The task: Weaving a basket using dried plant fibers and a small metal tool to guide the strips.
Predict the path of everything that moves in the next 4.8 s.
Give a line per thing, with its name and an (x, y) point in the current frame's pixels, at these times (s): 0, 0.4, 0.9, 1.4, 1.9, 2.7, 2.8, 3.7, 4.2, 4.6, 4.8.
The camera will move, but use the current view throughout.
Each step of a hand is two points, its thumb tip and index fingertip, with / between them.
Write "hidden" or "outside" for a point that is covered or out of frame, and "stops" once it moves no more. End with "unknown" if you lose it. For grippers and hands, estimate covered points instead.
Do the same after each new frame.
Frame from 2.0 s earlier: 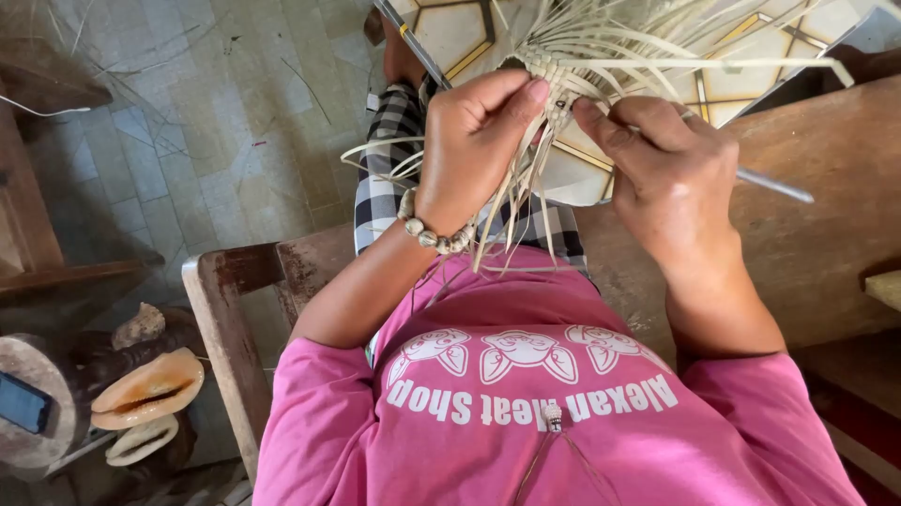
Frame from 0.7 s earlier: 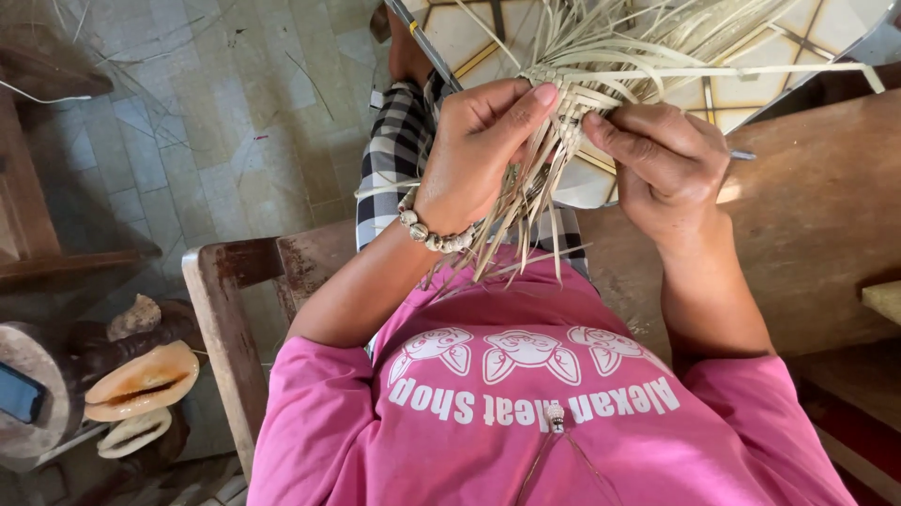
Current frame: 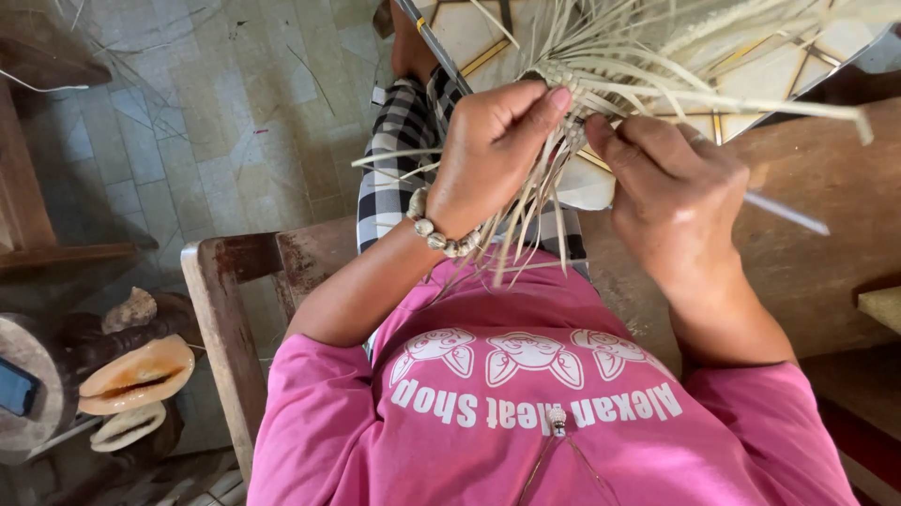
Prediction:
partly woven straw basket: (591, 77) (603, 85) (608, 83) (610, 69) (601, 64) (606, 74) (605, 74) (601, 78) (602, 81) (642, 65) (645, 70)
thin metal weaving tool: (760, 202) (756, 183) hidden hidden hidden hidden hidden (715, 193) (755, 199) (783, 215) (794, 212)
left hand: (565, 97)/(519, 145) (565, 100)/(516, 144) (578, 111)/(549, 164) (575, 122)/(594, 119) (554, 137)/(561, 107) (551, 114)/(563, 112) (553, 114)/(564, 112) (563, 116)/(559, 123) (595, 119)/(534, 133) (638, 106)/(565, 114) (635, 109)/(579, 131)
right hand: (590, 124)/(606, 136) (609, 135)/(601, 133) (620, 124)/(626, 133) (609, 121)/(619, 131) (601, 118)/(611, 125) (603, 121)/(613, 131) (602, 121)/(611, 131) (608, 128)/(600, 136) (644, 138)/(611, 128) (673, 136)/(653, 118) (705, 152)/(653, 122)

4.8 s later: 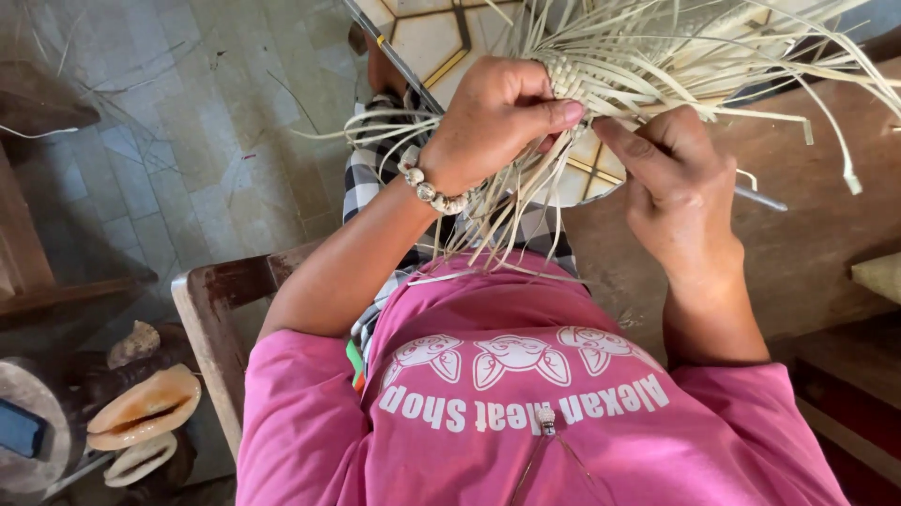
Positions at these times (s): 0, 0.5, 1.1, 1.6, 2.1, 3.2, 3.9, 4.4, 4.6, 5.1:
partly woven straw basket: (588, 70) (561, 74) (513, 61) (548, 65) (556, 106) (564, 139) (547, 137) (544, 143) stops
thin metal weaving tool: (749, 195) (750, 214) (757, 234) (737, 181) hidden (734, 282) (713, 283) stops
left hand: (584, 109)/(531, 135) (551, 120)/(542, 141) (493, 91)/(466, 124) (536, 102)/(511, 112) (544, 137)/(528, 145) (530, 189)/(505, 114) (515, 193)/(494, 124) (512, 194)/(498, 152) (512, 192)/(492, 140) (512, 196)/(495, 150)
right hand: (660, 144)/(604, 120) (621, 156)/(584, 131) (674, 176)/(623, 141) (770, 192)/(790, 156) (753, 286)/(761, 231) (608, 202)/(567, 189) (595, 205)/(547, 192) stops

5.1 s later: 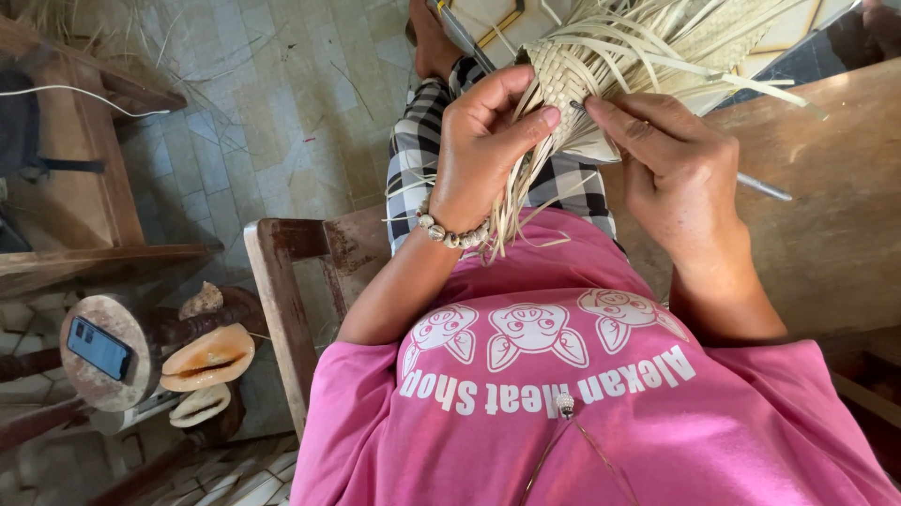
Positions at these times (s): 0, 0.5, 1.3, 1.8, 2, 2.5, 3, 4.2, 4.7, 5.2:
partly woven straw basket: (591, 63) (581, 69) (589, 81) (591, 77) (581, 82) (559, 79) (535, 74) (509, 78) (537, 79) (560, 80)
thin metal weaving tool: (752, 183) (737, 188) (726, 200) (726, 206) (719, 206) (706, 204) (650, 218) (629, 220) (682, 184) (721, 198)
left hand: (558, 115)/(544, 73) (529, 114)/(539, 89) (546, 130)/(542, 85) (532, 126)/(541, 81) (529, 126)/(537, 83) (538, 131)/(512, 68) (508, 114)/(485, 59) (482, 110)/(462, 62) (514, 123)/(510, 93) (525, 115)/(531, 107)
right hand: (640, 122)/(592, 104) (633, 134)/(587, 114) (632, 146)/(597, 128) (638, 151)/(599, 125) (628, 147)/(594, 124) (603, 142)/(574, 126) (558, 191)/(529, 184) (534, 207)/(511, 199) (570, 119)/(556, 105) (602, 121)/(584, 109)

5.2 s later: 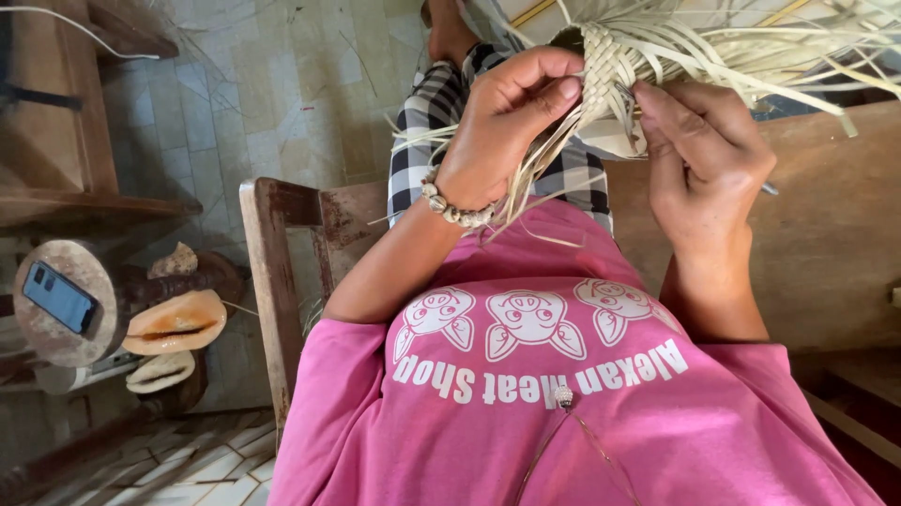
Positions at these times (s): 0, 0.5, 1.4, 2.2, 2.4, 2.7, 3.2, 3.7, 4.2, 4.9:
partly woven straw basket: (622, 56) (696, 70) (723, 60) (695, 66) (683, 67) (638, 64) (643, 70) (627, 73) (624, 71) (604, 67)
thin metal weaving tool: (769, 188) (790, 185) (800, 197) (784, 206) (794, 214) (766, 180) hidden hidden hidden (782, 192)
left hand: (578, 90)/(585, 82) (625, 75)/(616, 74) (641, 90)/(645, 35) (622, 99)/(620, 62) (621, 94)/(616, 92) (617, 96)/(605, 108) (610, 103)/(580, 108) (597, 102)/(566, 120) (589, 82)/(547, 126) (591, 97)/(558, 131)
right hand: (658, 103)/(644, 88) (688, 97)/(679, 68) (710, 105)/(697, 77) (691, 127)/(663, 92) (682, 134)/(651, 98) (672, 111)/(646, 94) (647, 116)/(635, 108) (638, 113)/(622, 109) (643, 113)/(624, 107) (660, 133)/(609, 105)

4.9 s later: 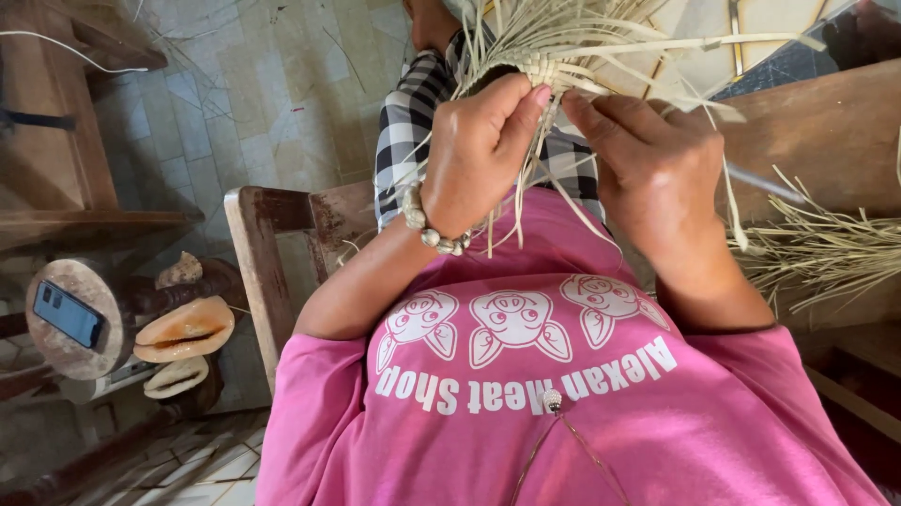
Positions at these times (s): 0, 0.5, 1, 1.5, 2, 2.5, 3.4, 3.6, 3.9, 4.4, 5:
partly woven straw basket: (556, 59) (566, 63) (571, 76) (565, 73) (564, 66) (561, 66) (564, 61) (557, 62) (558, 64) (564, 71) (568, 76)
thin metal weaving tool: (753, 181) (718, 144) (716, 136) (714, 128) (726, 149) (737, 171) (757, 146) (763, 184) (737, 169) (709, 175) (702, 153)
left hand: (542, 93)/(512, 130) (533, 88)/(509, 129) (531, 95)/(504, 135) (536, 79)/(490, 130) (530, 68)/(479, 122) (526, 76)/(480, 128) (530, 71)/(475, 116) (534, 78)/(488, 125) (525, 73)/(484, 120) (531, 91)/(517, 121) (533, 89)/(505, 136)
right hand: (624, 124)/(567, 98) (593, 105)/(570, 100) (602, 113)/(563, 119) (611, 115)/(577, 111) (610, 110)/(574, 102) (599, 117)/(567, 108) (618, 114)/(574, 107) (600, 117)/(571, 105) (602, 110)/(567, 104) (580, 115)/(569, 118) (594, 117)/(571, 129)

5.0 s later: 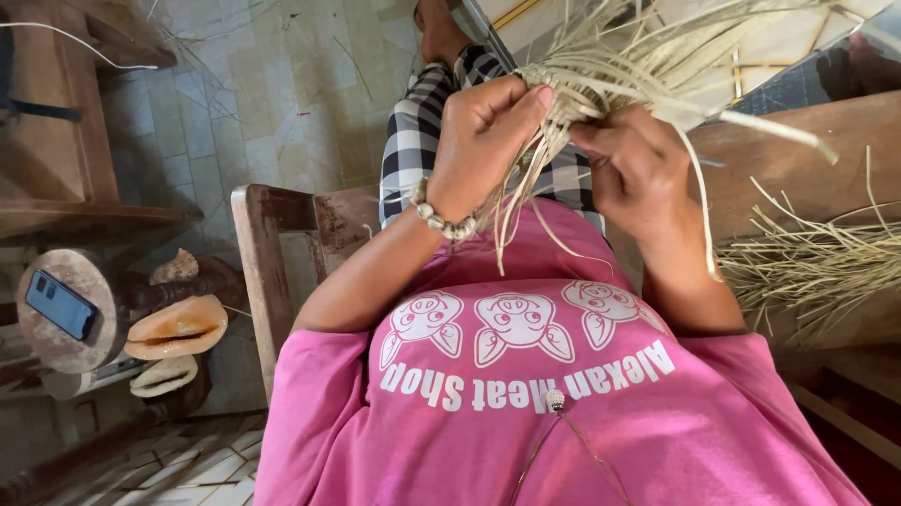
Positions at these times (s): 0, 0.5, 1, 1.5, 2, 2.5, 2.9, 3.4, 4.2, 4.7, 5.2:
partly woven straw basket: (584, 84) (585, 74) (603, 68) (598, 64) (607, 63) (601, 57) (609, 66) (584, 67) (573, 83) (597, 68) (586, 79)
left hand: (551, 93)/(522, 138) (536, 85)/(529, 95) (543, 133)/(558, 119) (478, 105)/(516, 104) (546, 100)/(557, 94) (444, 104)/(460, 102) (496, 120)/(510, 131) (524, 127)/(523, 149) (533, 111)/(526, 107) (508, 106)/(527, 103) (526, 113)/(529, 123)
right hand: (606, 125)/(584, 136) (586, 118)/(584, 122) (590, 120)/(593, 121) (585, 113)/(588, 114) (592, 114)/(594, 116) (584, 107)/(590, 113) (607, 122)/(600, 121) (575, 140)/(576, 119) (564, 137)/(561, 136) (584, 121)/(597, 122) (582, 122)/(596, 126)

